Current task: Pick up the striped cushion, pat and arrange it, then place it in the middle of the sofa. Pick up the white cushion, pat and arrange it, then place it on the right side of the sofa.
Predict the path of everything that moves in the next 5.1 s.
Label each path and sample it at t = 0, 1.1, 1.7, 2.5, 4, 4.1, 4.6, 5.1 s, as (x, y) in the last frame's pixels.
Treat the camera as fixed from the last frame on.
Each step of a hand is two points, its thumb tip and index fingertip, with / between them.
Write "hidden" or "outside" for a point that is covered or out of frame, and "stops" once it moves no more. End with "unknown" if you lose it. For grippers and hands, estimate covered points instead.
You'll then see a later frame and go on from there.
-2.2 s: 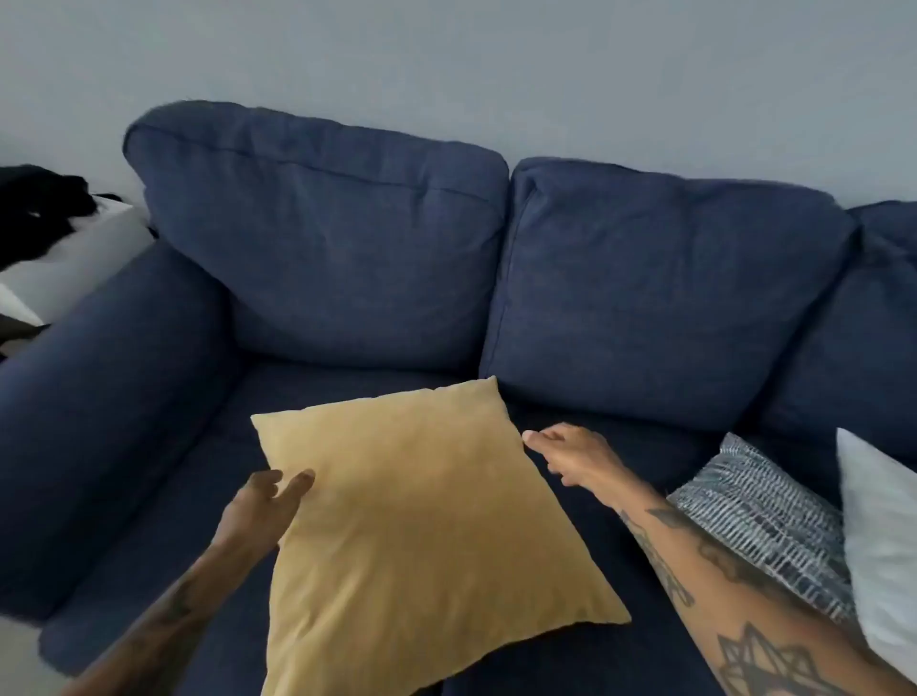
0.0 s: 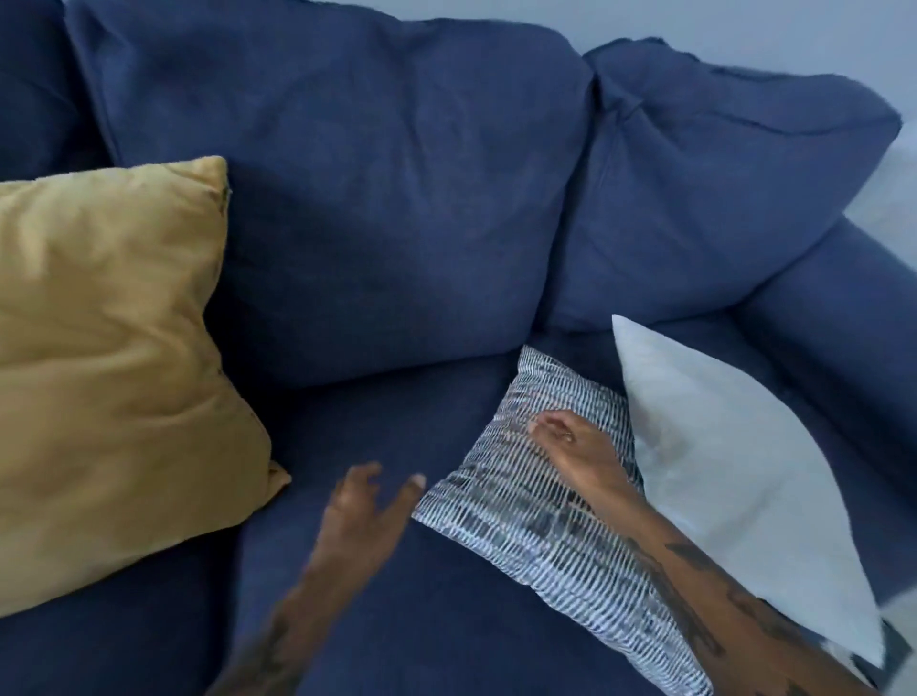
striped cushion: (552, 509) (453, 512) (416, 357) (386, 314) (322, 344) stops
white cushion: (745, 481) (745, 481) (745, 481) (745, 481) (797, 396) (801, 339) (730, 274) (767, 198)
left hand: (432, 464)/(396, 455) (371, 524)/(381, 537) (300, 338)/(283, 324) (241, 197)/(251, 211) (644, 443)/(622, 423) (654, 417)/(612, 389) (612, 270)/(553, 278) (588, 361)/(568, 357)
right hand: (527, 425)/(533, 422) (489, 411)/(512, 397) (526, 313)/(520, 308) (529, 171)/(526, 192) (789, 396)/(773, 391) (793, 374)/(781, 352) (732, 287)/(730, 266) (757, 112)/(739, 124)

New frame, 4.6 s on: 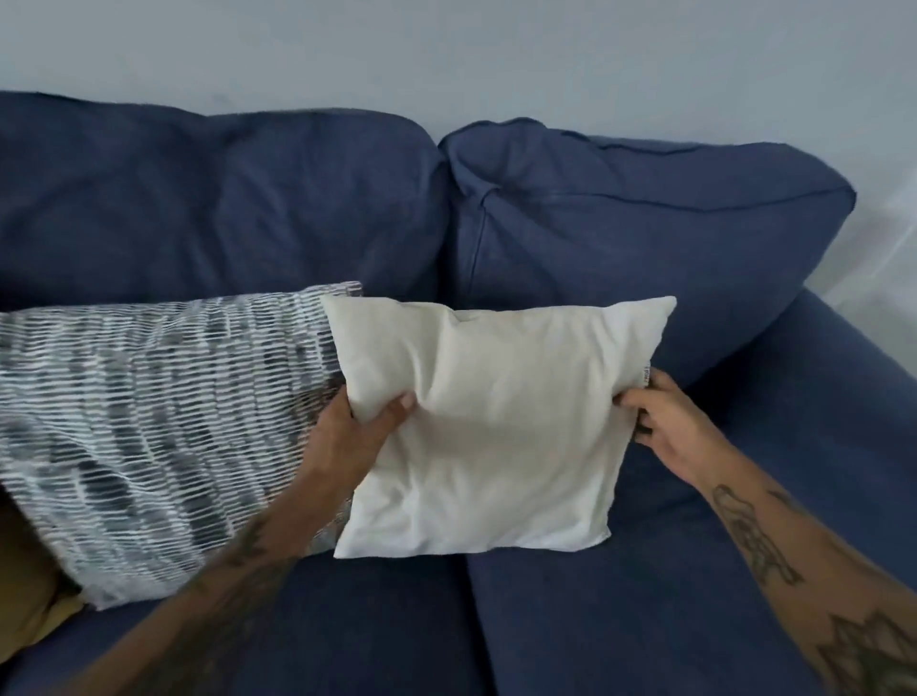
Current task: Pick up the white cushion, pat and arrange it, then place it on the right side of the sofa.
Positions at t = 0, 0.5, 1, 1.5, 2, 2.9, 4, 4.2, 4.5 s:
white cushion: (494, 423) (547, 322) (519, 397) (525, 377) (524, 392) (506, 401) (629, 341) (658, 368) (645, 376)
left hand: (422, 386)/(386, 383) (428, 483)/(416, 472) (394, 347)/(358, 348) (388, 311)/(374, 297) (419, 404)/(370, 403) (430, 473)/(423, 455) (596, 334)/(547, 321) (636, 347)/(585, 346) (651, 373)/(572, 358)
right hand: (614, 395)/(618, 367) (582, 206)/(571, 218) (532, 285)/(538, 266) (633, 281)/(626, 305) (618, 343)/(603, 338) (607, 400)/(623, 386) (736, 327)/(721, 303) (740, 359)/(727, 337) (749, 358)/(729, 345)

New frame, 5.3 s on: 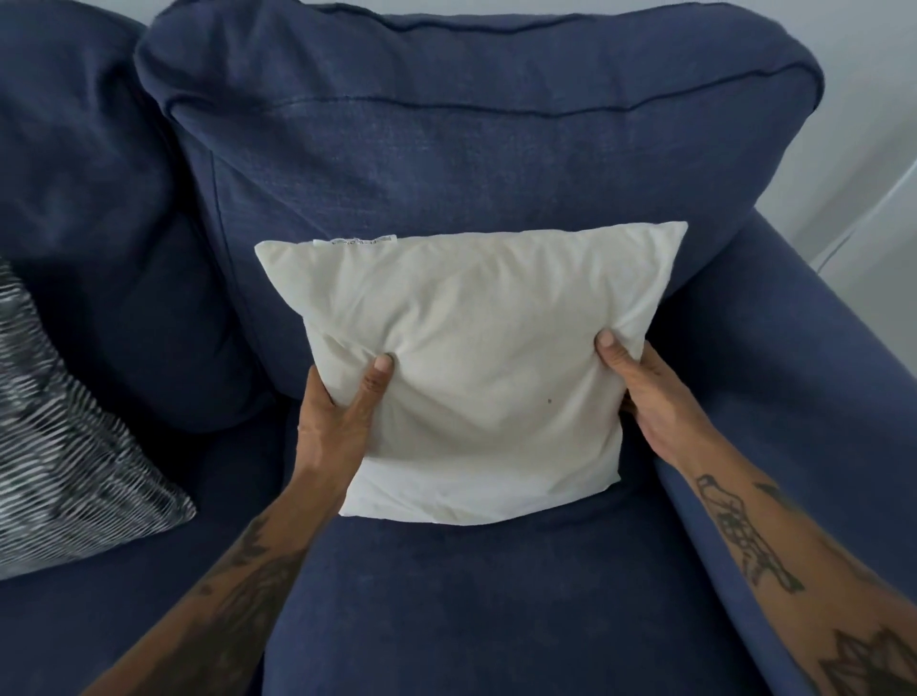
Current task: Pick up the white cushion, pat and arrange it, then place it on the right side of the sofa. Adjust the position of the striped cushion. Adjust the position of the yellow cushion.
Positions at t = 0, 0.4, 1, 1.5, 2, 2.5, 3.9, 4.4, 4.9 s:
striped cushion: (50, 452) (50, 452) (78, 411) (66, 415) (106, 408) (77, 428) outside stops
left hand: (387, 351)/(358, 345) (25, 420)/(35, 423) outside outside outside outside outside outside outside
right hand: (600, 332)/(594, 321) (487, 254)/(542, 220) outside outside/(15, 359) outside/(42, 355) outside/(74, 396) outside outside outside

